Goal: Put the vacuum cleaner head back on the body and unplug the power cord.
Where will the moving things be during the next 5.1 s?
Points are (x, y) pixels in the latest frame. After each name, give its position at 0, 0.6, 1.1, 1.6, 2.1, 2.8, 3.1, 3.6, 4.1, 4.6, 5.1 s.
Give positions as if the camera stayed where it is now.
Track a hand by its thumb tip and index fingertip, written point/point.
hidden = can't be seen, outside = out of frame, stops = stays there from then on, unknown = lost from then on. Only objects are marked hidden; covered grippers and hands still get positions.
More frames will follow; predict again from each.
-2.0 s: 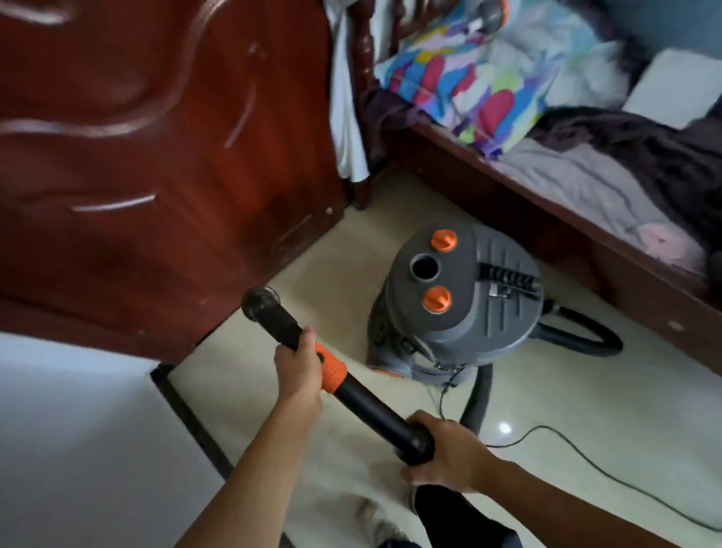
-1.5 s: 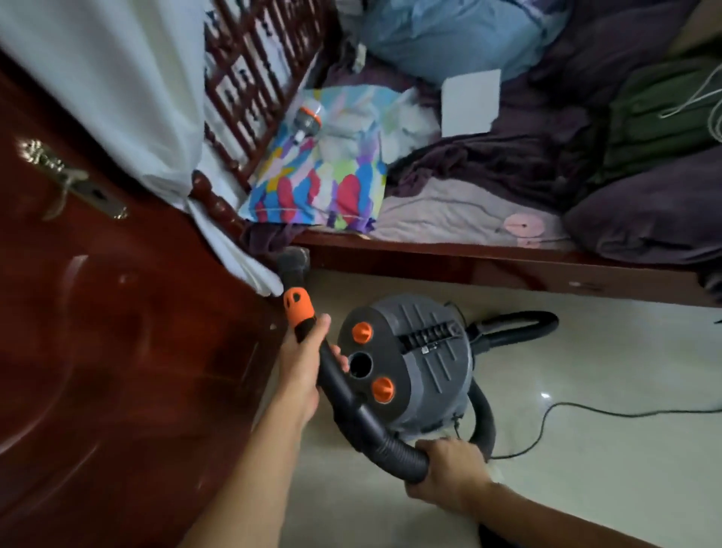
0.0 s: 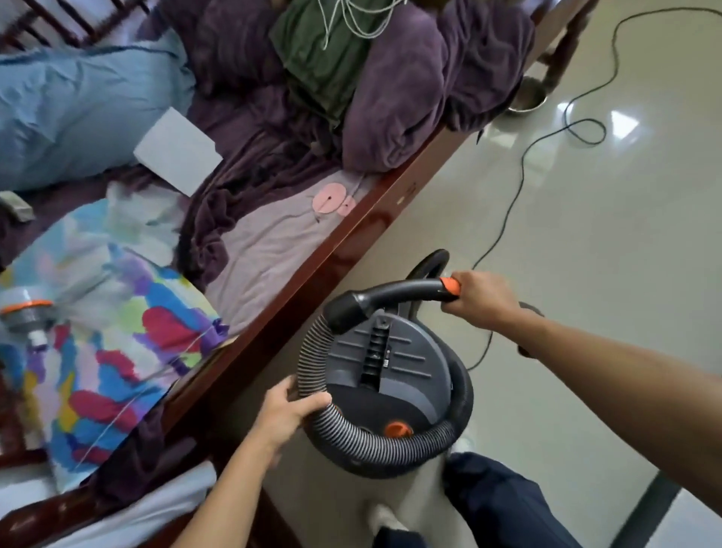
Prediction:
black vacuum hose with orange-collared nozzle: (344, 312) (353, 378) (337, 422) (363, 330) (430, 313) (443, 318) (445, 315) (440, 325) stops
left hand: (331, 401)/(321, 384) (308, 457)/(304, 450) (275, 483)/(269, 466) (294, 361)/(284, 344) (387, 296)/(384, 293) (412, 306)/(408, 299) (427, 302)/(415, 299) (394, 321)/(390, 315) (343, 409)/(341, 394) (340, 412)/(333, 397) (342, 402)/(330, 413)
right hand: (443, 303)/(452, 295) (455, 402)/(466, 400) (442, 464)/(455, 465) (450, 390)/(469, 391) (484, 385)/(494, 384) (455, 334)/(463, 331) (448, 318)/(455, 310) (447, 352)/(454, 349) (398, 428)/(412, 455) (401, 431)/(418, 440) (420, 419)/(438, 413)

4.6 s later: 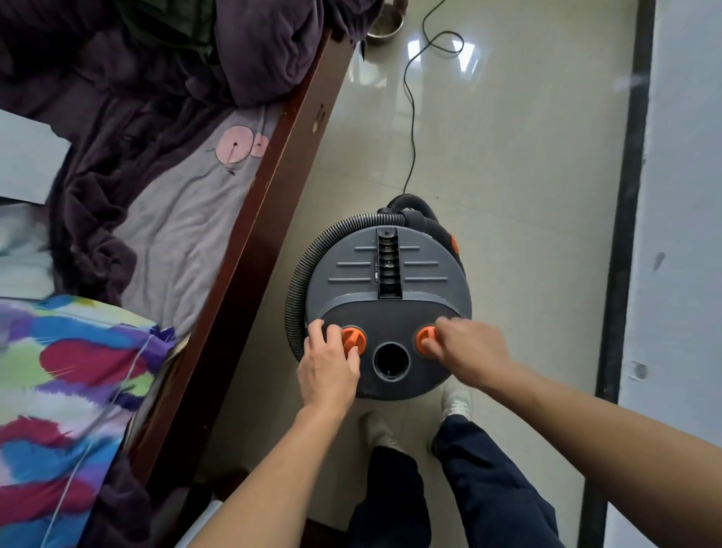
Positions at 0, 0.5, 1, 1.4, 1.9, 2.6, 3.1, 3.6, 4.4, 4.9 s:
left hand: (354, 346)/(338, 336) (350, 337)/(341, 358) (351, 340)/(341, 344) (453, 261)/(436, 265) (683, 51)/(652, 67) outside outside outside outside outside
right hand: (424, 332)/(442, 333) (436, 312)/(446, 302) (459, 326)/(469, 321) (599, 277)/(596, 274) outside outside outside outside outside outside

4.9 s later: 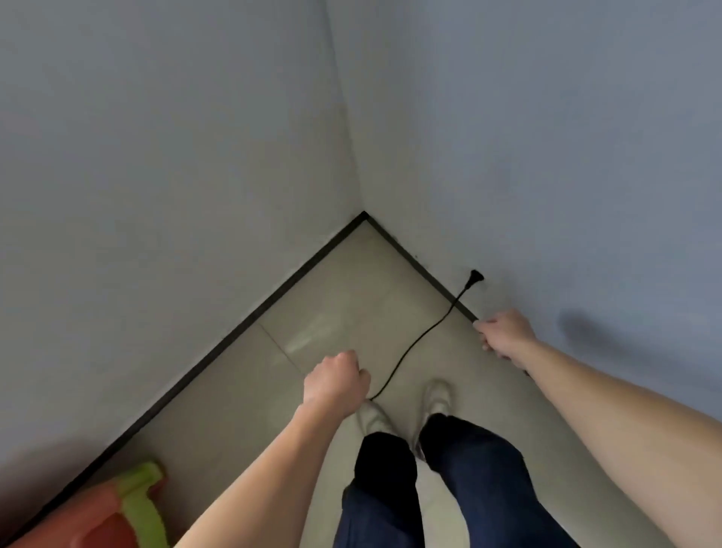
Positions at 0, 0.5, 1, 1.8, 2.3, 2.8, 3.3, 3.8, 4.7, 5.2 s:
black power cord with plug: (423, 336) (440, 337) (414, 361) (378, 385) outside outside outside outside outside outside
left hand: (362, 367)/(355, 369) (375, 332)/(370, 338) (362, 311)/(356, 316) (302, 308)/(331, 281) outside outside unknown
right hand: (476, 325)/(479, 342) (466, 290)/(463, 299) (435, 305)/(431, 319) (332, 325)/(332, 350) outside outside outside unknown

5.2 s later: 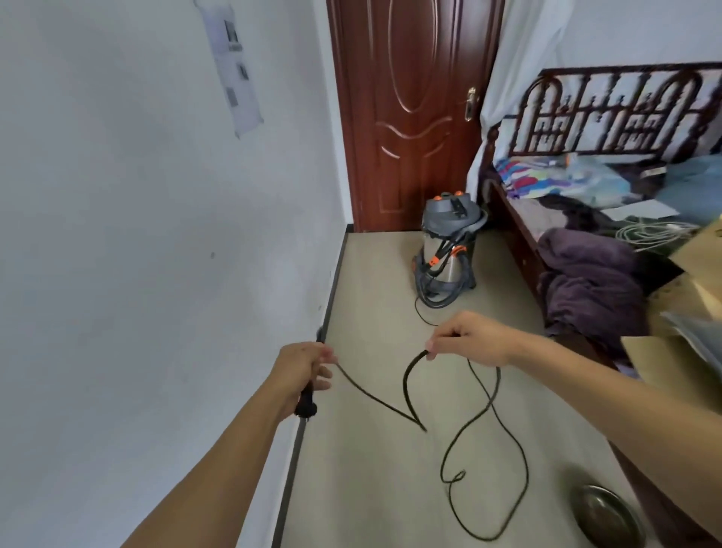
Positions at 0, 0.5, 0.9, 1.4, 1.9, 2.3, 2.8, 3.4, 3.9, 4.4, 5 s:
black power cord with plug: (406, 390) (403, 266) (396, 189) (410, 219) (376, 194) (389, 178) (402, 151) (379, 145) (392, 138) (392, 129) (413, 125)
left hand: (324, 354)/(333, 356) (360, 234)/(348, 248) (371, 210)/(373, 216) (391, 207)/(391, 212) (357, 186)/(359, 193) (385, 171)/(390, 176) (377, 113)/(376, 121) (384, 133)/(386, 135) (386, 116)/(384, 119) (387, 122)/(389, 128) (414, 101)/(409, 106)
right hand: (422, 343)/(424, 358) (476, 302)/(486, 309) (470, 276)/(478, 283) (438, 225)/(445, 226) (436, 193)/(444, 201) (410, 157)/(410, 161) (472, 202)/(474, 208) (410, 135)/(411, 140) (453, 161)/(454, 164) (431, 126)/(432, 125) (437, 132)/(439, 133)

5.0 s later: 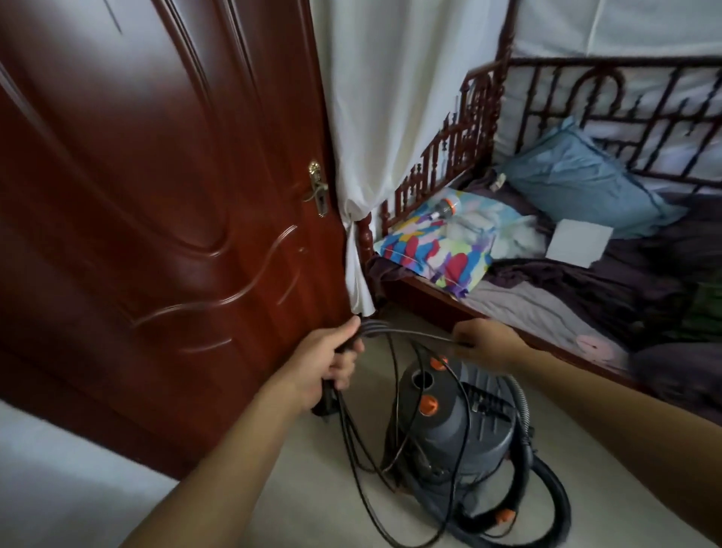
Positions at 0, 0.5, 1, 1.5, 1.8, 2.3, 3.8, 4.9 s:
grey canister vacuum cleaner with orange knobs: (453, 424) (453, 424) (453, 424) (453, 424) (453, 424) (453, 424) (440, 424) outside
black vacuum hose with orange-collared nozzle: (521, 452) (521, 452) (521, 452) (521, 452) (521, 452) (521, 452) (521, 452) outside
black power cord with plug: (389, 384) (398, 335) (512, 368) (546, 334) (494, 306) (467, 275) (474, 397) outside
left hand: (360, 321)/(358, 351) (374, 285)/(364, 301) (501, 324)/(495, 340) (528, 286)/(528, 304) (494, 282)/(485, 295) (463, 218)/(460, 231) (472, 366)/(472, 369) (670, 531)/(644, 516)
right hand: (450, 353)/(457, 352) (590, 437)/(594, 452) (596, 435)/(589, 456) (559, 363)/(535, 365) (537, 328)/(544, 334) (470, 306)/(450, 313) (460, 403)/(465, 429) outside

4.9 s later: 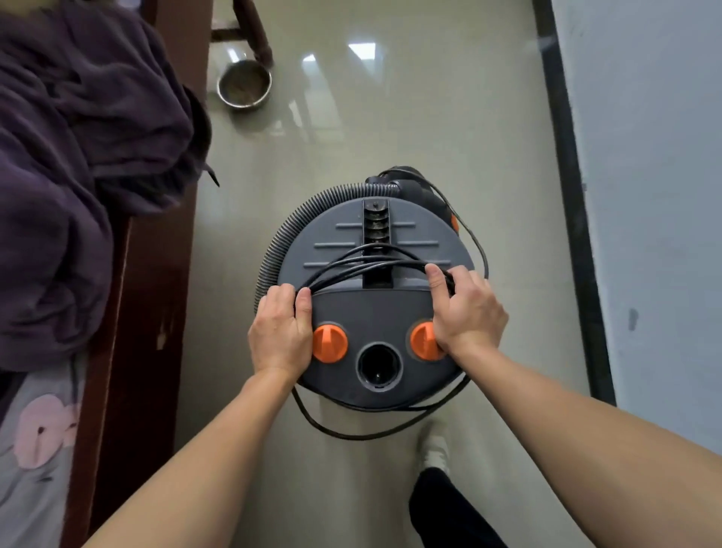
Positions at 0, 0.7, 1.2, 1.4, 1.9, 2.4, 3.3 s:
grey canister vacuum cleaner with orange knobs: (376, 303) (383, 119) (375, 17) outside outside outside outside
black vacuum hose with orange-collared nozzle: (404, 190) outside outside outside outside outside outside
black power cord with plug: (376, 266) (377, 12) outside outside outside outside outside
left hand: (302, 288)/(295, 308) (316, 19)/(312, 61) outside outside outside outside outside
right hand: (433, 263)/(445, 282) outside/(443, 45) outside outside outside outside outside

